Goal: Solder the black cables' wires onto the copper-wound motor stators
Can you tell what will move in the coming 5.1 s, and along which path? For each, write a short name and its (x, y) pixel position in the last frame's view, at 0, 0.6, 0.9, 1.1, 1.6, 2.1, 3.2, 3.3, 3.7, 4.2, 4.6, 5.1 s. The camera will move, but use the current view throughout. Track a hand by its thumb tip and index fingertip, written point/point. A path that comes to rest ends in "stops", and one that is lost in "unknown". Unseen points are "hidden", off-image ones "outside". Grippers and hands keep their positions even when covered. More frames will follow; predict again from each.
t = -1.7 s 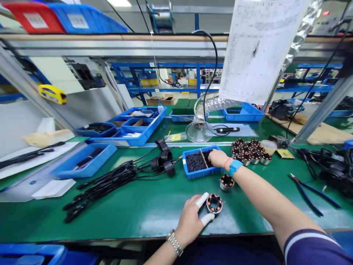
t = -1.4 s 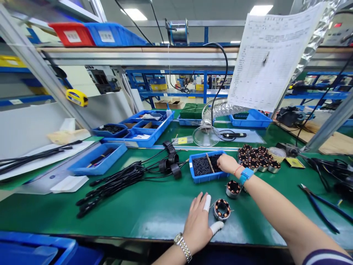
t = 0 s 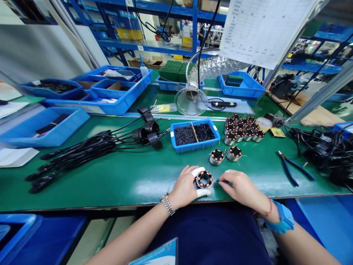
left hand: (210, 194)/(206, 171) (210, 193)/(206, 172) (210, 193)/(205, 172) (210, 193)/(206, 173) (208, 193)/(205, 172) (193, 184)/(195, 173) (186, 187)/(186, 180) (185, 183)/(184, 177) (194, 187)/(198, 182) (187, 182)/(189, 182) (189, 179)/(184, 185) (181, 182)/(181, 177)
right hand: (221, 183)/(220, 185) (215, 180)/(215, 186) (215, 184)/(211, 185) (214, 181)/(210, 181) (210, 177)/(212, 176) (209, 198)/(212, 174) (200, 196)/(204, 178) (200, 196)/(203, 178) (200, 197)/(203, 178) (199, 196)/(203, 180) stops

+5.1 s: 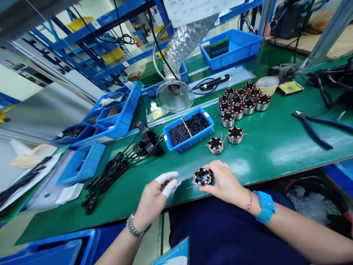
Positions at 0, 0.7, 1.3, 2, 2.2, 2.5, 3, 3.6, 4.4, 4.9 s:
copper-wound motor stator: (203, 177) (203, 177) (201, 175) (206, 103) (210, 103) stops
copper-wound motor stator: (216, 145) (216, 145) (216, 145) (216, 145) (216, 145) (216, 145) (216, 145) (201, 173) (202, 175) (202, 175)
left hand: (180, 183)/(181, 177) (186, 191)/(189, 183) (184, 181)/(185, 176) (184, 182)/(184, 175) (184, 182)/(184, 174) (185, 184)/(185, 176) (194, 187)/(187, 171) (201, 185)/(193, 163) (204, 185)/(196, 163) (204, 185)/(196, 163)
right hand: (201, 191)/(205, 173) (202, 191)/(205, 173) (202, 182)/(208, 184) (203, 101)/(205, 98) (205, 100)/(206, 96) (205, 120)/(207, 121) (196, 140)/(200, 141) (193, 126)/(194, 128) (205, 161)/(206, 166) (202, 165)/(206, 170)

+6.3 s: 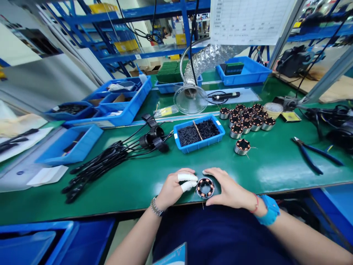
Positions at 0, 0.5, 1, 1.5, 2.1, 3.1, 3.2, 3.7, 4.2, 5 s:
left hand: (195, 183)/(197, 181) (197, 174)/(198, 175) (187, 181)/(189, 174) (194, 184)/(195, 187) (185, 177)/(185, 179) (185, 190)/(189, 184) (191, 197)/(196, 190) (196, 191)/(196, 192) (187, 182)/(185, 178) (183, 181)/(184, 175)
right hand: (208, 207)/(204, 174) (205, 203)/(203, 180) (205, 202)/(203, 181) (204, 203)/(203, 181) (203, 202)/(204, 182) (203, 201)/(205, 181) (202, 200)/(205, 181) (202, 200)/(205, 181) (202, 199)/(205, 181) (206, 194)/(208, 197)

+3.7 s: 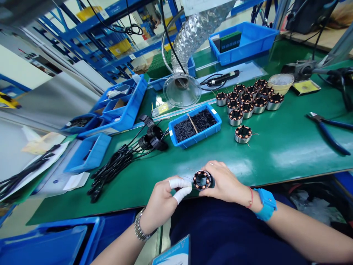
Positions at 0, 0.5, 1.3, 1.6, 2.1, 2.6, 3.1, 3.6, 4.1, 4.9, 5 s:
copper-wound motor stator: (202, 180) (203, 180) (201, 179) (204, 170) (216, 100) (219, 105) stops
copper-wound motor stator: (243, 134) (243, 134) (243, 134) (243, 134) (243, 134) (243, 134) (238, 141) (209, 173) (203, 171) (203, 174) (203, 174)
left hand: (191, 188)/(193, 189) (183, 180)/(182, 175) (182, 178)/(183, 171) (185, 177)/(188, 171) (183, 178)/(186, 172) (183, 178)/(187, 172) (189, 181)/(190, 172) (212, 185)/(201, 162) (208, 182)/(197, 160) (205, 185)/(198, 161) (205, 184)/(198, 161)
right hand: (201, 196)/(203, 177) (200, 195)/(203, 176) (203, 190)/(207, 192) (207, 175)/(211, 177) (214, 98)/(219, 98) (216, 105)/(218, 106) (236, 134)/(239, 137) (200, 122)/(202, 120) (198, 118)/(200, 120) (203, 159)/(204, 161) (203, 161)/(204, 162)

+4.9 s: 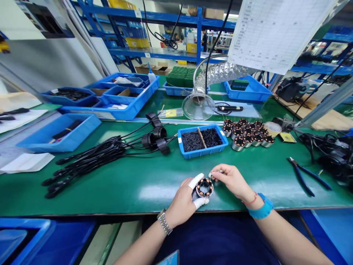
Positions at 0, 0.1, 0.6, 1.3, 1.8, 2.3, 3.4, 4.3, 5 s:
left hand: (206, 200)/(203, 175) (206, 200)/(203, 175) (206, 199)/(204, 175) (202, 209)/(210, 185) (190, 194)/(193, 191) (194, 183)/(194, 183) (186, 189)/(192, 182) (194, 194)/(197, 195) (179, 179)/(179, 177)
right hand: (212, 174)/(211, 176) (212, 175)/(211, 177) (210, 178)/(210, 183) (210, 190)/(209, 187) (214, 212)/(207, 180) (201, 211)/(200, 187) (201, 209)/(201, 188) (201, 210)/(202, 188) (199, 207)/(204, 190)

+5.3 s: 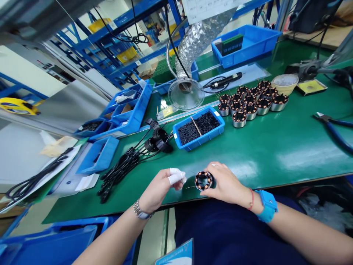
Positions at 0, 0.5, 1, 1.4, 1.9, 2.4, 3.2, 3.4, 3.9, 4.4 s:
left hand: (186, 174)/(185, 182) (186, 178)/(185, 185) (191, 179)/(190, 181) (185, 181)/(187, 177) (193, 190)/(197, 187) (177, 186)/(178, 182) (191, 179)/(190, 176) (183, 174)/(184, 170) (192, 167)/(193, 165) (183, 156)/(183, 145)

